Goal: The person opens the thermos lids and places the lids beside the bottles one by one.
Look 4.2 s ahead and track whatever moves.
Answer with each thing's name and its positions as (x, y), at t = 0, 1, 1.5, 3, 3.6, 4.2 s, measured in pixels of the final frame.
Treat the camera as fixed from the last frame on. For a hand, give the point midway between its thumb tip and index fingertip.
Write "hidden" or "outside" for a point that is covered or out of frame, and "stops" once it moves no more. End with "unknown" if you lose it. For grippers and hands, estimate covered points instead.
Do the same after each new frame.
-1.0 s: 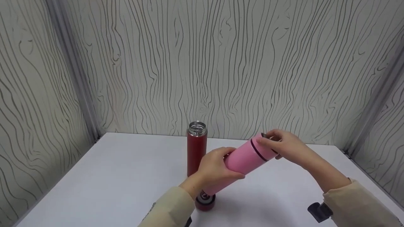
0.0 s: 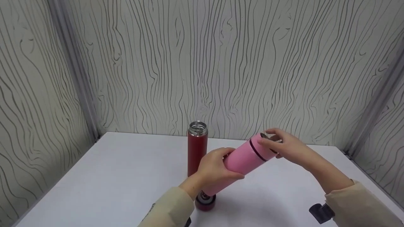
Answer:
pink thermos bottle: (232, 169) (233, 169) (233, 169) (234, 169) (235, 166) (233, 156)
pink thermos lid: (264, 146) (265, 145) (266, 145) (262, 141) (274, 134) (269, 166)
left hand: (247, 168) (247, 168) (248, 169) (247, 167) (245, 165) (241, 156)
right hand: (265, 143) (265, 144) (264, 144) (264, 141) (276, 133) (270, 169)

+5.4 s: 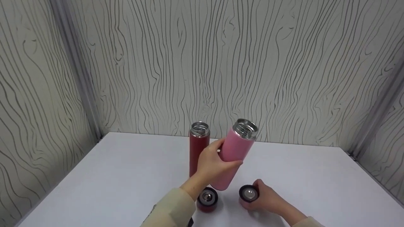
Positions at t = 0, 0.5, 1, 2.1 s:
pink thermos bottle: (232, 155) (232, 154) (236, 150) (241, 153)
right hand: (253, 202) (258, 195) (274, 187) (286, 187)

